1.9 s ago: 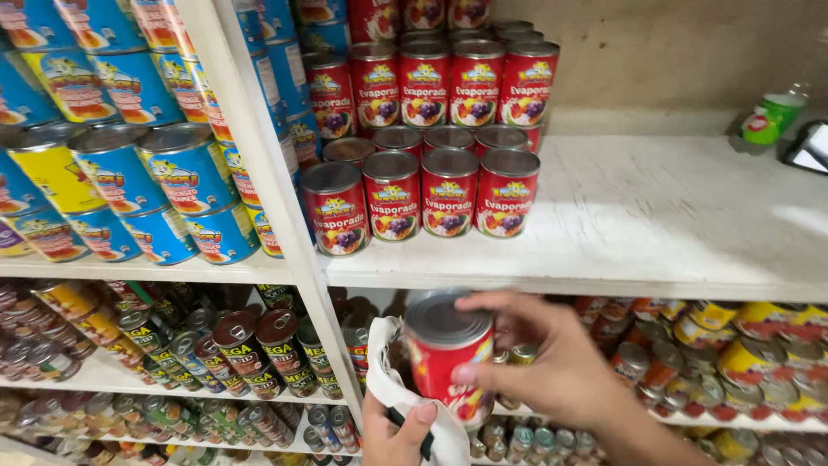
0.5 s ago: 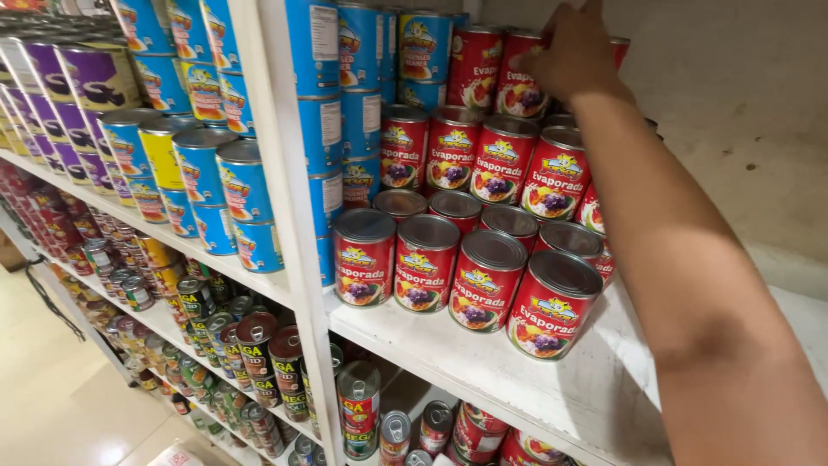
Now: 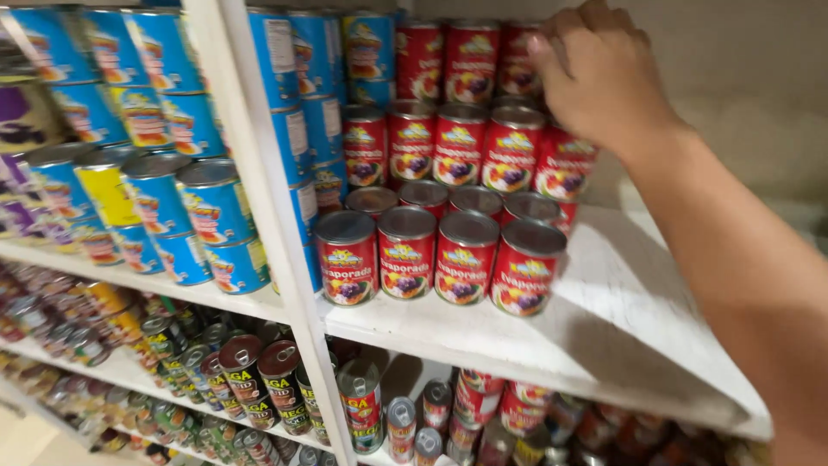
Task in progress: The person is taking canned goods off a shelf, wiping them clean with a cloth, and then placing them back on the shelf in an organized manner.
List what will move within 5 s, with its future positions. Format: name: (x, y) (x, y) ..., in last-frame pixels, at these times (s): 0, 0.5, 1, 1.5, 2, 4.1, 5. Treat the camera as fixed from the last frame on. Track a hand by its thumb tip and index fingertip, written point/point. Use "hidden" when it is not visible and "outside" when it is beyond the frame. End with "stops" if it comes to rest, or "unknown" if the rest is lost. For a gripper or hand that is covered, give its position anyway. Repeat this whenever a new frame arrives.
right hand: (537, 51)/(552, 41) outside outside outside outside outside outside

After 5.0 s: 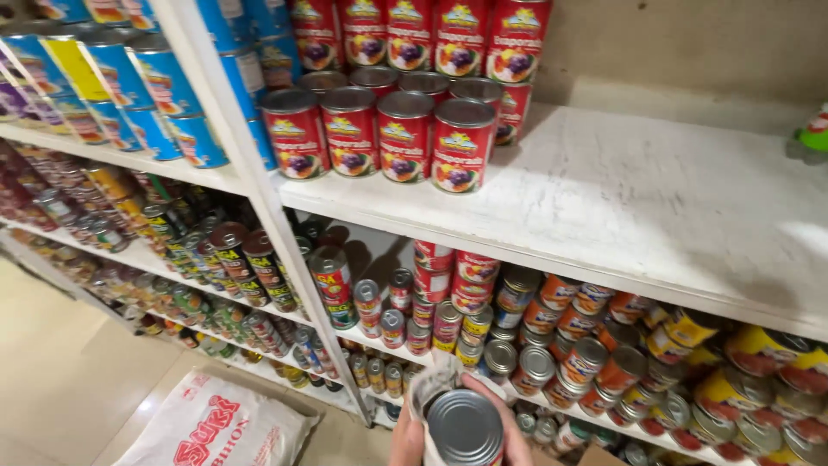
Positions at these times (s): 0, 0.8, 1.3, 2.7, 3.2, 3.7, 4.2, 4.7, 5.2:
red Evaporada milk can: (464, 434) (182, 400) (19, 400) (277, 394) (463, 401) (574, 440) (405, 404) (158, 379) (125, 331)
white wiping cloth with dark green patch: (430, 395) (337, 369) (307, 391) (415, 395) (467, 383) (486, 449) (437, 445) (366, 441) (346, 400)
left hand: (424, 395)/(431, 379) (315, 367)/(340, 328) (295, 397)/(303, 343) (408, 398)/(411, 331) (496, 428)/(460, 356) (483, 428)/(475, 366) (443, 448)/(436, 363) (374, 461)/(377, 371) (346, 392)/(363, 358)
right hand: (474, 430)/(468, 383) (362, 404)/(387, 341) (318, 401)/(333, 338) (457, 398)/(489, 323) (490, 381)/(509, 324) (548, 433)/(527, 340) (523, 434)/(459, 326) (436, 364)/(416, 307) (305, 391)/(361, 339)

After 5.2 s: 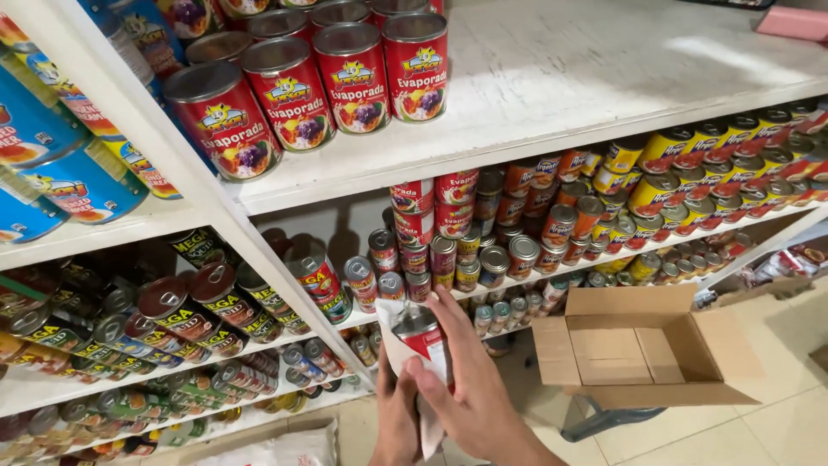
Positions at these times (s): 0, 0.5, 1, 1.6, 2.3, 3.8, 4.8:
red Evaporada milk can: (423, 344) (461, 350) (449, 329) (483, 311) (468, 298) (477, 297) (535, 272)
white wiping cloth with dark green patch: (411, 375) (442, 375) (435, 355) (467, 334) (455, 331) (434, 338) (520, 290)
left hand: (412, 367)/(398, 334) (461, 374)/(423, 316) (453, 356)/(423, 317) (485, 333)/(451, 295) (479, 339)/(439, 297) (459, 353)/(442, 316) (532, 300)/(527, 261)
right hand: (416, 373)/(427, 303) (532, 356)/(462, 291) (484, 310)/(471, 274) (518, 254)/(497, 243) (503, 273)/(485, 246) (521, 265)/(473, 268) (569, 244)/(534, 251)

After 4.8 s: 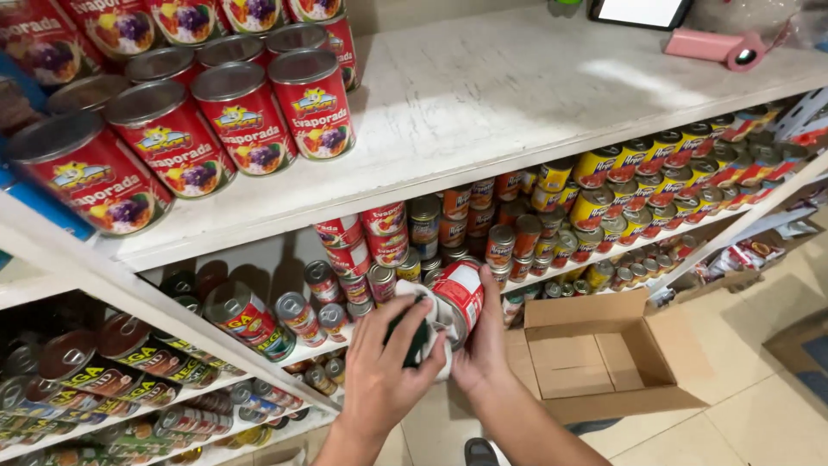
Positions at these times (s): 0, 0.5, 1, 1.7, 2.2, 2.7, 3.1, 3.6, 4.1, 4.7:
red Evaporada milk can: (455, 300) (491, 283) (518, 272) (501, 279) (443, 307) (380, 338) (344, 373) (302, 332) (273, 328) (282, 197)
white wiping cloth with dark green patch: (424, 330) (493, 321) (513, 319) (474, 306) (373, 316) (272, 343) (238, 380) (258, 381) (298, 423) (321, 317)
left hand: (440, 337)/(428, 300) (512, 337)/(506, 303) (531, 331)/(525, 300) (494, 310)/(499, 282) (430, 314)/(427, 296) (350, 337)/(358, 318) (319, 387)/(328, 366) (263, 394)/(242, 342) (260, 387)/(320, 343) (242, 241)/(345, 230)
right hand: (487, 270)/(454, 279) (519, 250)/(489, 263) (550, 235)/(511, 244) (487, 317)/(501, 244) (422, 340)/(431, 273) (360, 371)/(370, 301) (308, 409)/(315, 329) (302, 315)/(299, 291) (278, 356)/(272, 273) (313, 221)/(268, 124)

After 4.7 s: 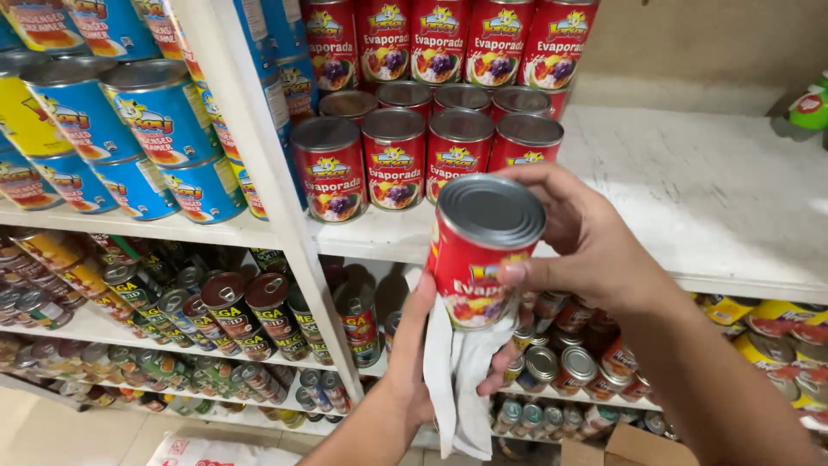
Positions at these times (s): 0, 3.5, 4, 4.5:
red Evaporada milk can: (483, 252) outside hidden hidden
white wiping cloth with dark green patch: (462, 369) hidden hidden (493, 462)
right hand: (505, 285)/(495, 186) outside outside (660, 181)/(658, 170)

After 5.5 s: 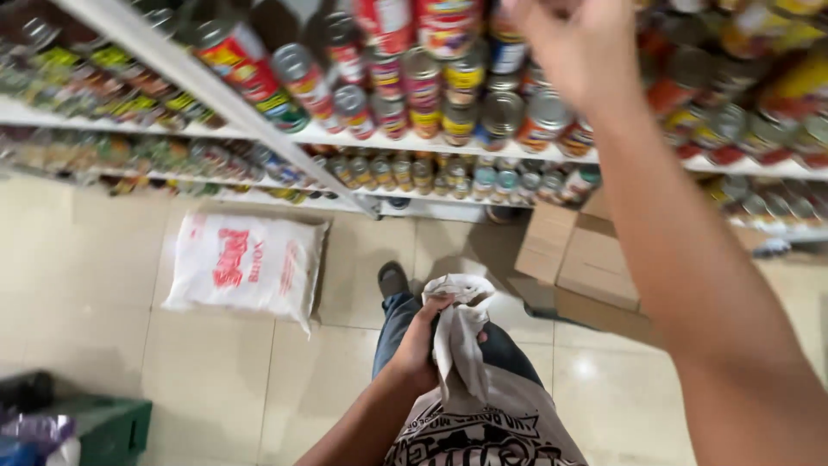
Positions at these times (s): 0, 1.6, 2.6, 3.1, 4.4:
red Evaporada milk can: (450, 8) (452, 116) (475, 288) (396, 269) (536, 250)
white wiping cloth with dark green patch: (461, 330) hidden (417, 242) (321, 244) (539, 274)
right hand: (518, 13)/outside (443, 137)/(474, 42) (497, 266)/(471, 256) (410, 215)/(370, 202) (571, 219)/(537, 216)

